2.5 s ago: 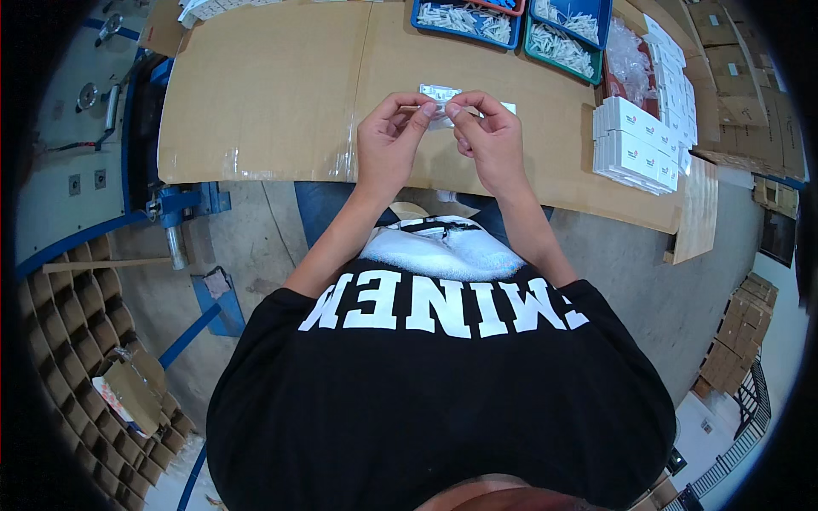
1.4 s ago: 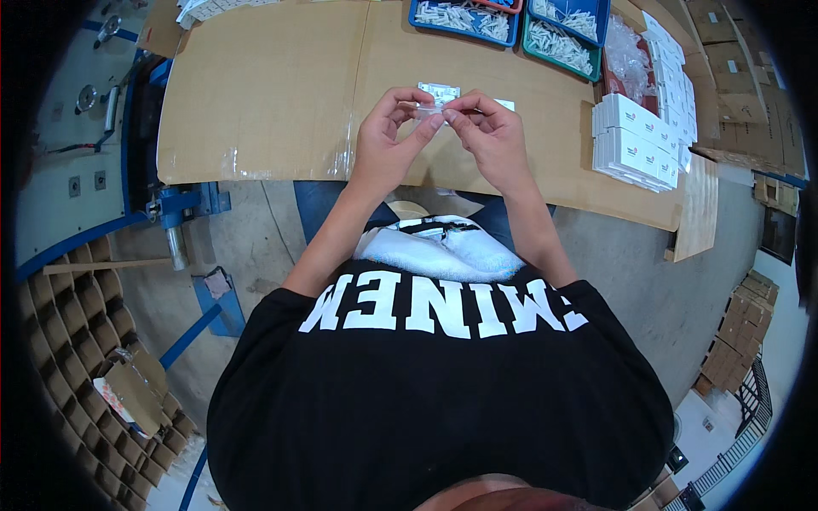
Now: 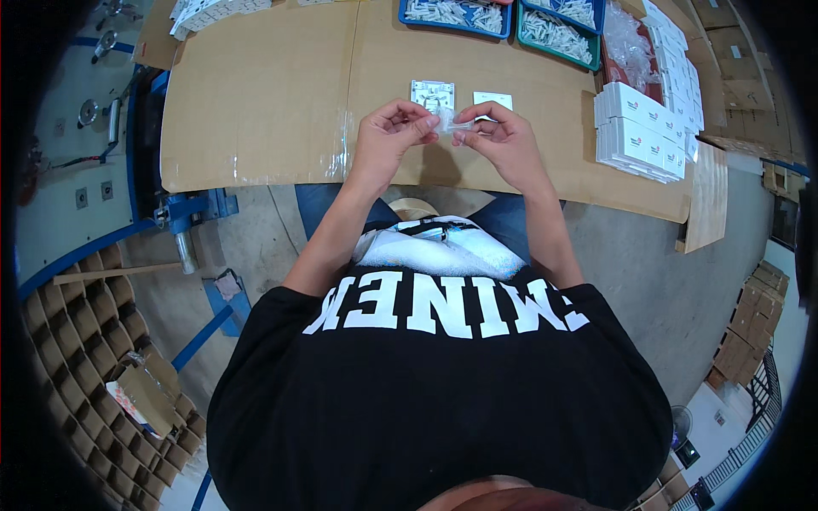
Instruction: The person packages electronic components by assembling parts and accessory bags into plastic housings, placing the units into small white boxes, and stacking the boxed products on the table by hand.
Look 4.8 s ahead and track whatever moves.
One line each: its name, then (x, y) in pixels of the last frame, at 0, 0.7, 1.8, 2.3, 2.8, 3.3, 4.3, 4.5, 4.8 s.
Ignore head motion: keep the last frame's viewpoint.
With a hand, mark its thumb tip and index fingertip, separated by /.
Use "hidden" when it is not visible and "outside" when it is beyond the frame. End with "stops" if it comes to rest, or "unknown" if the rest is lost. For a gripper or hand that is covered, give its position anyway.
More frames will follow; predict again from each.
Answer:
small clear accessory bag: (446, 123) (443, 116) (438, 112) (439, 119) (441, 131) (441, 102) (434, 108) stops
left hand: (431, 120)/(430, 111) (426, 114)/(426, 105) (439, 127)/(433, 100) (435, 130)/(432, 114) (442, 143)/(441, 124) (434, 103)/(431, 97) (429, 128)/(423, 109) stops
right hand: (463, 135)/(460, 122) (451, 129)/(449, 108) (453, 120)/(451, 102) (456, 128)/(450, 111) (459, 137)/(454, 125) (455, 105)/(451, 98) (451, 118)/(449, 114) stops

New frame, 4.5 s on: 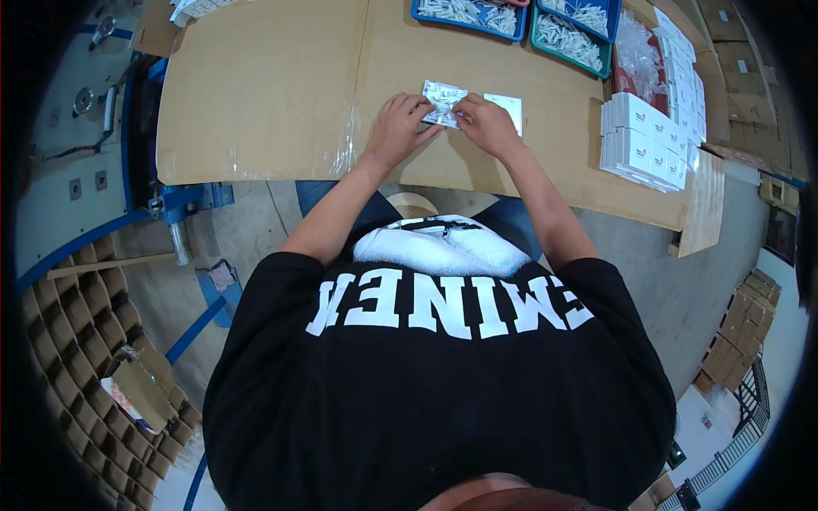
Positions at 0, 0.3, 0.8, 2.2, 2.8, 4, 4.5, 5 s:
small blue plastic part: hidden hidden hidden hidden outside (441, 87) (432, 88) (432, 87)
left hand: (438, 128)/(433, 108) (439, 129)/(431, 109) (440, 129)/(430, 77) stops
right hand: (457, 118)/(457, 113) (458, 119)/(458, 114) (466, 114)/(466, 109) outside outside (447, 97)/(445, 80) (435, 97)/(435, 81) (444, 106)/(443, 89)

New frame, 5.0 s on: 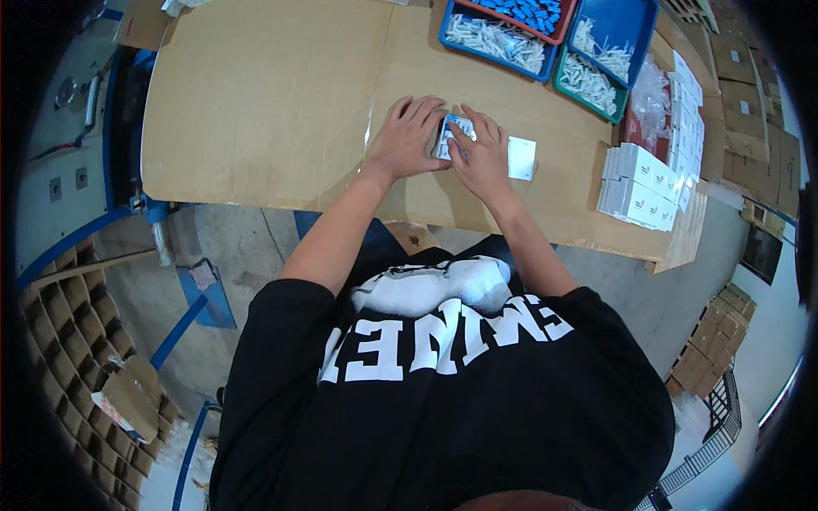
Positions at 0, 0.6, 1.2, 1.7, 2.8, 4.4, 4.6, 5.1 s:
small clear accessory bag: (462, 142) (462, 142) (440, 172) (456, 185) hidden hidden hidden hidden
white square plastic housing: (455, 139) (461, 132) (441, 168) (456, 181) (463, 188) (472, 182) (479, 165) (490, 195)
white square housing cover with logo: (518, 157) (514, 151) (547, 179) (502, 191) (474, 195) (483, 192) (489, 171) (493, 214)
small blue plastic part: (451, 121) (450, 117) (466, 160) (475, 171) hidden hidden hidden (473, 188)
left hand: (452, 162)/(445, 111) (455, 156)/(446, 104) (419, 153)/(460, 140) (433, 152)/(478, 154) (443, 159)/(476, 164) (457, 163)/(483, 151) (457, 169)/(475, 142) (491, 221)/(500, 183)
right hand: (461, 142)/(462, 124) (515, 162)/(530, 158) (586, 168)/(552, 134) (488, 211)/(503, 162) (451, 223)/(461, 183) (462, 218)/(478, 172) (512, 176)/(507, 153) (496, 217)/(501, 185)

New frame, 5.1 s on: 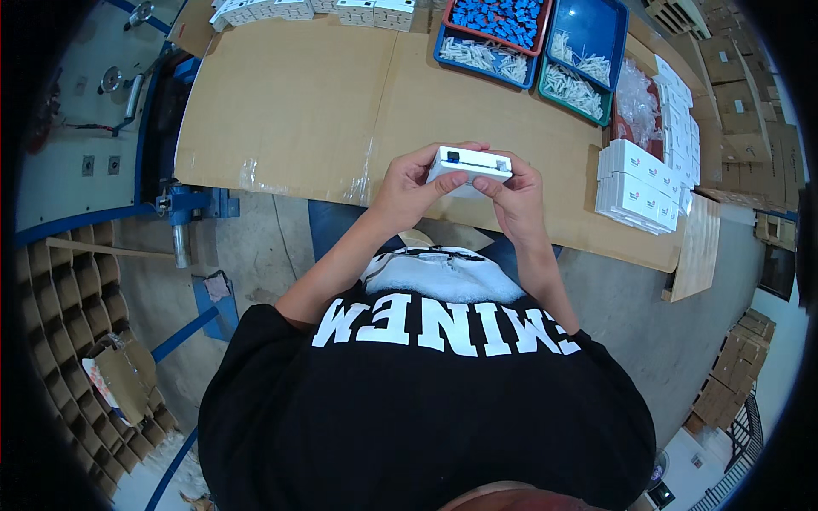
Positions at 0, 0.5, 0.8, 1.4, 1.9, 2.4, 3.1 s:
white square plastic housing: (470, 167) (446, 146) (444, 147) outside outside outside hidden
white square housing cover with logo: (469, 175) (451, 148) (448, 143) outside outside outside hidden
left hand: (466, 177)/(474, 149) (434, 155)/(439, 141) (385, 141)/(380, 152) (319, 129)/(304, 121) (328, 132)/(306, 119) (329, 131)/(306, 117) (307, 113)/(358, 127)
right hand: (475, 183)/(477, 155) (446, 164)/(460, 141) (445, 139)/(446, 136) outside outside outside (501, 172)/(499, 167)

